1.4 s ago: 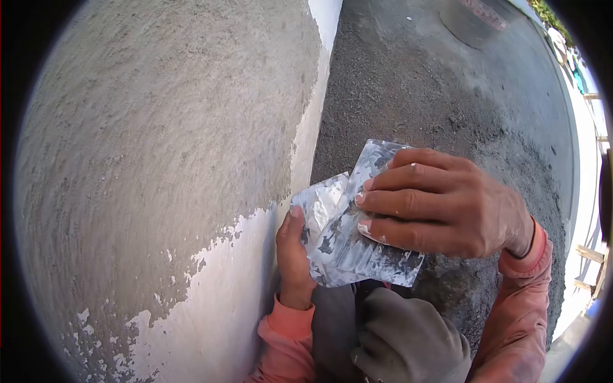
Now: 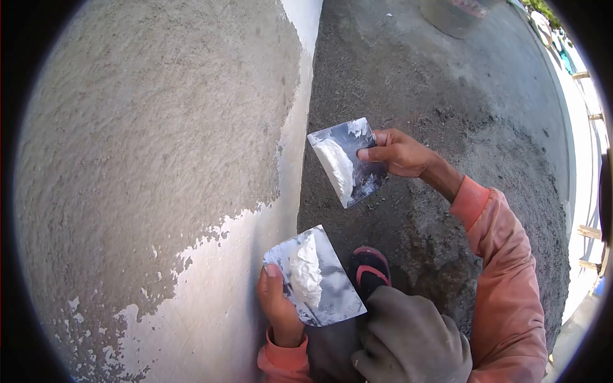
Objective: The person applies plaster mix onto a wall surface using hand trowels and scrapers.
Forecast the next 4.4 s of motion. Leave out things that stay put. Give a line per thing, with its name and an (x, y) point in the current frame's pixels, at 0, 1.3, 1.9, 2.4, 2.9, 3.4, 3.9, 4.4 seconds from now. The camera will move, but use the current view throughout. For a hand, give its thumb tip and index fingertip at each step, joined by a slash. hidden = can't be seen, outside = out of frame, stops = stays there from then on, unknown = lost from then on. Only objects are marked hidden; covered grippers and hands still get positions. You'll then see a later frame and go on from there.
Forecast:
dark metal plaster scraper: (347, 162) (295, 169) (312, 164) (296, 168) (311, 148) (279, 135) (318, 178) (304, 181)
pale plaster-coated metal scraper: (314, 277) (307, 297) (307, 297) (308, 293) (305, 295) (310, 291) (308, 300) (306, 300)
left hand: (268, 266)/(289, 250) (257, 286)/(281, 266) (258, 288)/(280, 266) (261, 282)/(284, 261) (257, 284)/(281, 263) (261, 278)/(290, 261) (260, 289)/(282, 267) (257, 291)/(279, 268)
right hand: (361, 150)/(351, 150) (297, 167)/(298, 169) (313, 161)/(311, 161) (303, 172)/(300, 165) (311, 145)/(309, 148) (281, 155)/(289, 139) (321, 179)/(319, 174) (305, 187)/(302, 178)

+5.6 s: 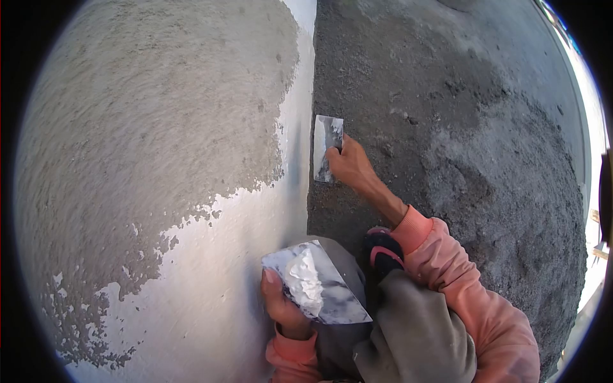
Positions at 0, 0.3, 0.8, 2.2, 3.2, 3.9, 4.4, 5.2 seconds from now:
dark metal plaster scraper: (328, 147) (320, 146) (284, 151) (330, 168) (316, 171) (273, 162) (339, 151) outside
pale plaster-coated metal scraper: (315, 284) (312, 290) (314, 283) (307, 289) (307, 295) (310, 297) (313, 297) (271, 353)
left hand: (262, 275)/(286, 250) (260, 279)/(282, 255) (264, 271)/(290, 251) (257, 280)/(284, 257) (259, 287)/(276, 267) (257, 286)/(288, 266) (256, 283)/(286, 257) (214, 336)/(257, 324)
right hand: (332, 149)/(328, 144) (321, 146)/(321, 143) (295, 171)/(294, 149) (336, 172)/(332, 167) (319, 171)/(316, 169) (273, 193)/(282, 162) (365, 154)/(341, 132) outside

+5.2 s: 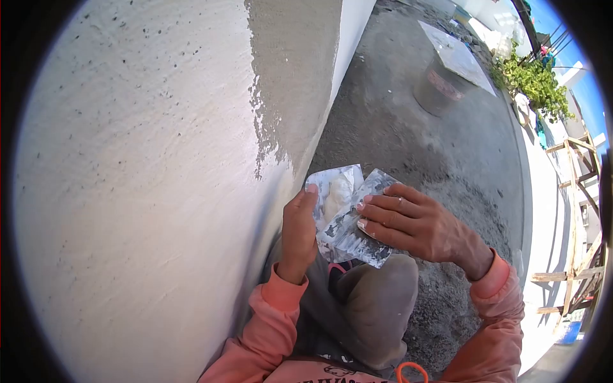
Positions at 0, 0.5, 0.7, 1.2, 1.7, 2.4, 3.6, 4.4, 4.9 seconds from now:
dark metal plaster scraper: (362, 222) (358, 234) (351, 237) (398, 79) hidden outside hidden (381, 95) (344, 253)
pale plaster-coated metal scraper: (333, 201) (334, 223) (333, 226) (323, 221) (322, 231) (323, 232) (324, 235) (327, 236) (311, 236)
left hand: (314, 186)/(333, 186) (313, 198)/(330, 201) (310, 203)/(329, 203) (287, 198)/(308, 194) (280, 209)/(306, 199) (284, 207)/(308, 203) (284, 211)/(308, 203) (283, 210)/(311, 200) (286, 205)/(314, 200)
right hand: (390, 235)/(371, 223) (382, 247)/(364, 239) (383, 241)/(359, 238) (423, 89)/(407, 84) unknown

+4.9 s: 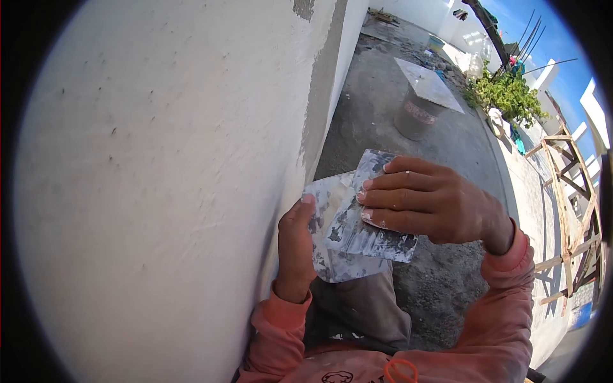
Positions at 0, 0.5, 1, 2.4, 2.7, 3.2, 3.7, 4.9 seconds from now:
dark metal plaster scraper: (374, 211) (372, 219) outside outside outside hidden hidden hidden
pale plaster-coated metal scraper: (330, 225) (337, 230) (341, 223) (341, 222) (343, 226) stops
right hand: (399, 224)/(373, 211) (408, 229)/(380, 223) (418, 8)/(407, 4) outside outside outside unknown

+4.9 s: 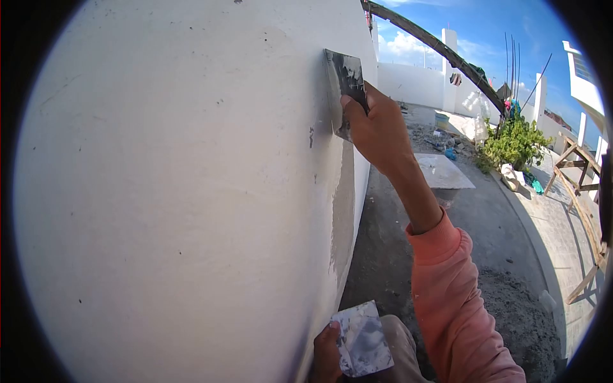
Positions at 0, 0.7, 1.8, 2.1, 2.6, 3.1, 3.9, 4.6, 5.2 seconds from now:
dark metal plaster scraper: (345, 94) (337, 116) (332, 244) (367, 96) (321, 216) (404, 263) (406, 302) (413, 292) (452, 270)
pale plaster-coated metal scraper: (361, 339) (360, 339) (360, 338) (361, 339) (360, 334) (370, 311) (378, 300) (386, 297) (377, 279)
left hand: (336, 324)/(352, 319) (335, 323)/(353, 318) (336, 323)/(352, 319) (336, 324)/(351, 320) (337, 319)/(353, 316) (347, 296)/(366, 288) (363, 282)/(378, 279) (367, 283)/(383, 278) (350, 274)/(362, 269)
right hand: (348, 102)/(346, 103) (348, 146)/(337, 112) (361, 251)/(345, 230) (371, 108)/(367, 105) (341, 236)/(323, 210) (408, 283)/(398, 264) (420, 310)/(403, 305) (416, 299)/(411, 285) (456, 277)/(452, 278)

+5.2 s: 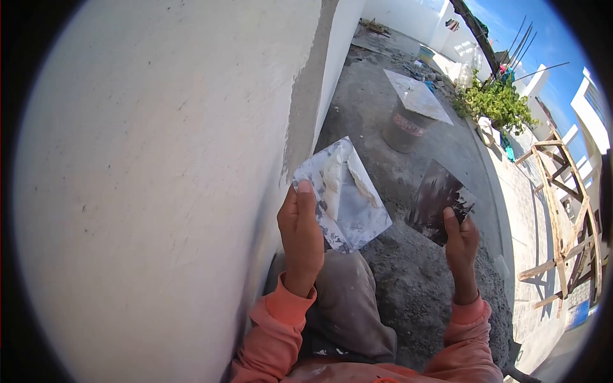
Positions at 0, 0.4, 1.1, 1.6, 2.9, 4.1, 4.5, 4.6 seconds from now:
dark metal plaster scraper: (440, 203) (393, 224) (381, 220) (378, 226) (395, 170) (359, 49) outside outside
pale plaster-coated metal scraper: (342, 195) (369, 187) (359, 215) (354, 222) (329, 209) (328, 241) stops
left hand: (303, 183)/(322, 179) (346, 210)/(349, 189) (346, 247)/(356, 215) (331, 246)/(358, 224) (310, 231)/(324, 207) (314, 251)/(310, 226) stops
right hand: (444, 214)/(438, 213) (411, 225)/(400, 220) (395, 211)/(383, 204) (389, 216)/(376, 211) (417, 165)/(401, 157) (364, 64)/(361, 55) outside/(361, 1) outside

